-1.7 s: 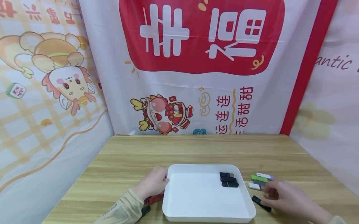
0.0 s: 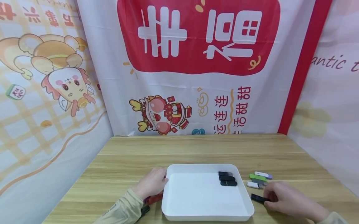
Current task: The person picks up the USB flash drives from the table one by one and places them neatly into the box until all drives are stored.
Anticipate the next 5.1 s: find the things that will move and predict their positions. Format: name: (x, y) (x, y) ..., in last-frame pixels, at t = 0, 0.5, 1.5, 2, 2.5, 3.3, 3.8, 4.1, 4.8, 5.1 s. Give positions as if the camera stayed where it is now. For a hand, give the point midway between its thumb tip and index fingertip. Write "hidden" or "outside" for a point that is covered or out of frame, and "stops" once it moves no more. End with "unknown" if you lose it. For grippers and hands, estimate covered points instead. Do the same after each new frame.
black USB flash drive: (260, 199) (261, 192) (259, 178) (243, 175) (233, 174) (229, 183) (229, 185) stops
right hand: (261, 202) (262, 198) (260, 183) (244, 179) (234, 177) (229, 184) stops

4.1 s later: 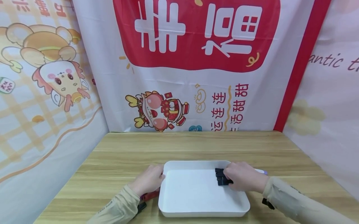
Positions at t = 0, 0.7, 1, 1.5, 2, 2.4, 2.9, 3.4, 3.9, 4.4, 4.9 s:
right hand: (227, 183) (227, 182) (226, 182) (226, 183) (240, 166) (249, 171) (252, 181) (253, 183) stops

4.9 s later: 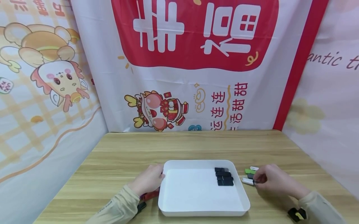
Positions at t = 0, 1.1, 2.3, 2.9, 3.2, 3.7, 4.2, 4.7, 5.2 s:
white-capped black USB flash drive: (250, 182) (251, 174) (239, 173) (229, 177) (228, 181) (226, 188) stops
right hand: (252, 183) (255, 177) (242, 176) (232, 178) (230, 180) (230, 187) (230, 187) (230, 176) (244, 170)

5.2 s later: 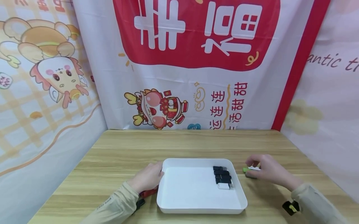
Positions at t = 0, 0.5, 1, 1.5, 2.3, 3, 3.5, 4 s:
gray USB flash drive: (252, 176) (252, 176) (252, 176) (252, 176) (251, 177) (250, 176) (252, 170) (249, 169)
right hand: (242, 169) (253, 175) (253, 178) (254, 178) (254, 179) (253, 178) (254, 174) (253, 172)

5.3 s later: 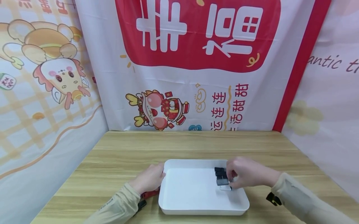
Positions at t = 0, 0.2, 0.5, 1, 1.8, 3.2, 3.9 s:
gray USB flash drive: (223, 182) (223, 186) (226, 191) stops
right hand: (228, 182) (228, 186) (230, 190) (231, 190) (232, 187) (256, 172) (256, 175)

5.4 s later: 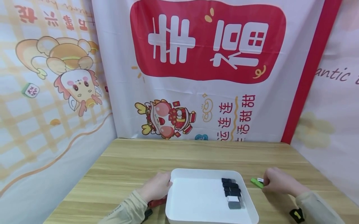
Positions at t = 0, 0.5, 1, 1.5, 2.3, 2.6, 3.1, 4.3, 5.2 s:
green USB flash drive: (257, 183) (258, 185) (257, 182) (257, 180) (246, 189) (243, 195) (239, 199) (237, 206) (236, 210)
right hand: (262, 189) (264, 189) (263, 187) (263, 185) (252, 194) (246, 197) (244, 200) (240, 206) (240, 209)

